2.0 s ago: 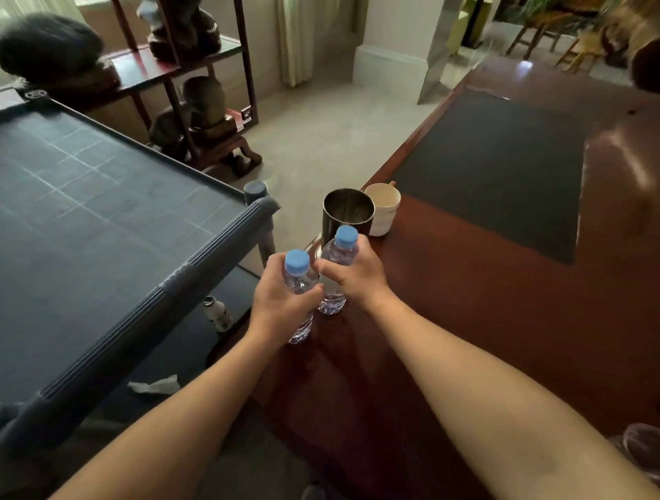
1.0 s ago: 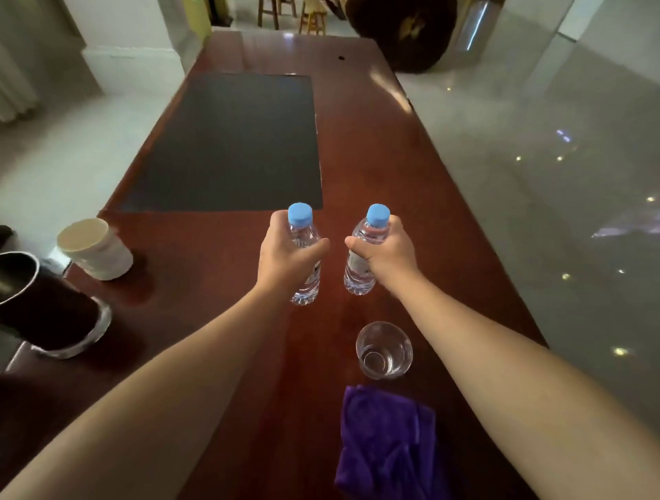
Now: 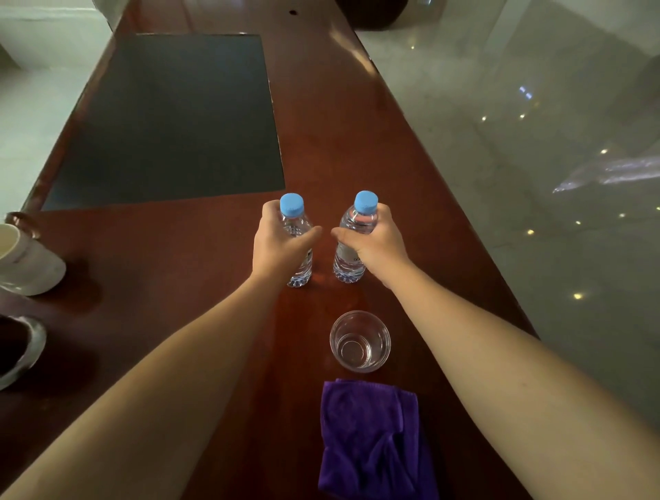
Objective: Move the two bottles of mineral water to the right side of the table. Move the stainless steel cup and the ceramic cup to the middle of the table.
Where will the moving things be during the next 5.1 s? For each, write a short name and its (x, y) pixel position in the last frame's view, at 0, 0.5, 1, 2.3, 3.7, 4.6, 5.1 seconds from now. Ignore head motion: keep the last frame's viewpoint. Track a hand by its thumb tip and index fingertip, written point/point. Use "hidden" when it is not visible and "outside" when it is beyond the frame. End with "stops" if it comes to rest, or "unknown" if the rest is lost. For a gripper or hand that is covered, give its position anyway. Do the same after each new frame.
stainless steel cup: (14, 348) (14, 348) (14, 348) (14, 348) outside (122, 248) (144, 251)
cream ceramic cup: (25, 260) (25, 260) (25, 260) (25, 260) (15, 237) (206, 255) (219, 257)
left hand: (319, 227)/(290, 207) (303, 209)/(262, 190) (276, 207)/(231, 186) outside outside (145, 261)/(67, 215) (166, 262)/(95, 218)
right hand: (332, 229)/(360, 209) (356, 217)/(391, 186) (344, 200)/(364, 169) outside/(37, 234) outside/(27, 215) (174, 266)/(221, 235) (191, 270)/(235, 238)

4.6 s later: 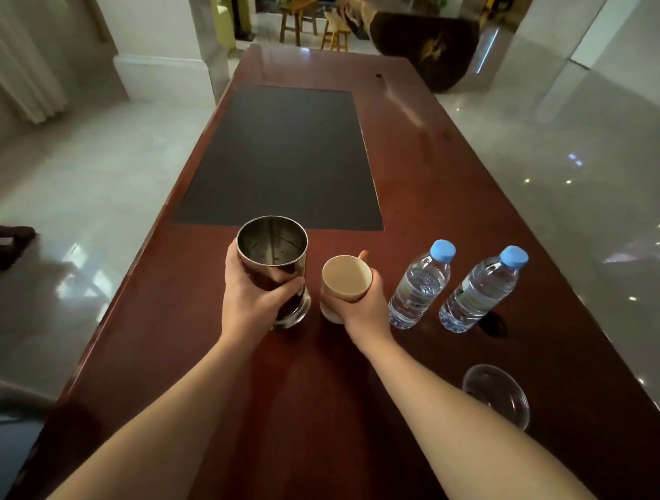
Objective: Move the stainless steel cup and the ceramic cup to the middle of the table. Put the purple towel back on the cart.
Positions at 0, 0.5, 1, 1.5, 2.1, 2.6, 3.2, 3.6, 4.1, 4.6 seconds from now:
stainless steel cup: (275, 268) (289, 273) (291, 280) stops
cream ceramic cup: (345, 286) (353, 289) (352, 288) (353, 295) (359, 295) stops
purple towel: (470, 486) (470, 486) (470, 486) (470, 486) (470, 486) (470, 486) (477, 487) outside (502, 499) (502, 451)
left hand: (304, 284)/(252, 235) (315, 287)/(265, 239) (318, 300)/(264, 249) (298, 272)/(253, 244) (502, 390)/(432, 339) (598, 464)/(521, 397) (485, 497)/(439, 475) outside outside outside/(481, 473)
right hand: (317, 292)/(354, 267) (327, 297)/(363, 272) (326, 302)/(362, 273) (362, 304)/(367, 296) (515, 380)/(509, 318) (651, 448)/(626, 396) outside outside outside outside

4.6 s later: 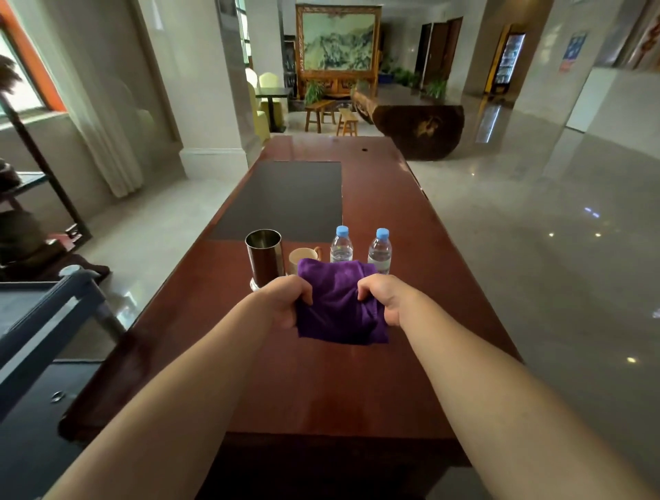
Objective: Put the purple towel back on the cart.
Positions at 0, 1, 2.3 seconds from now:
purple towel: (339, 301) (92, 307) outside
left hand: (305, 308)/(313, 290) (35, 335)/(61, 306) outside
right hand: (360, 302)/(352, 293) (109, 291)/(97, 291) outside

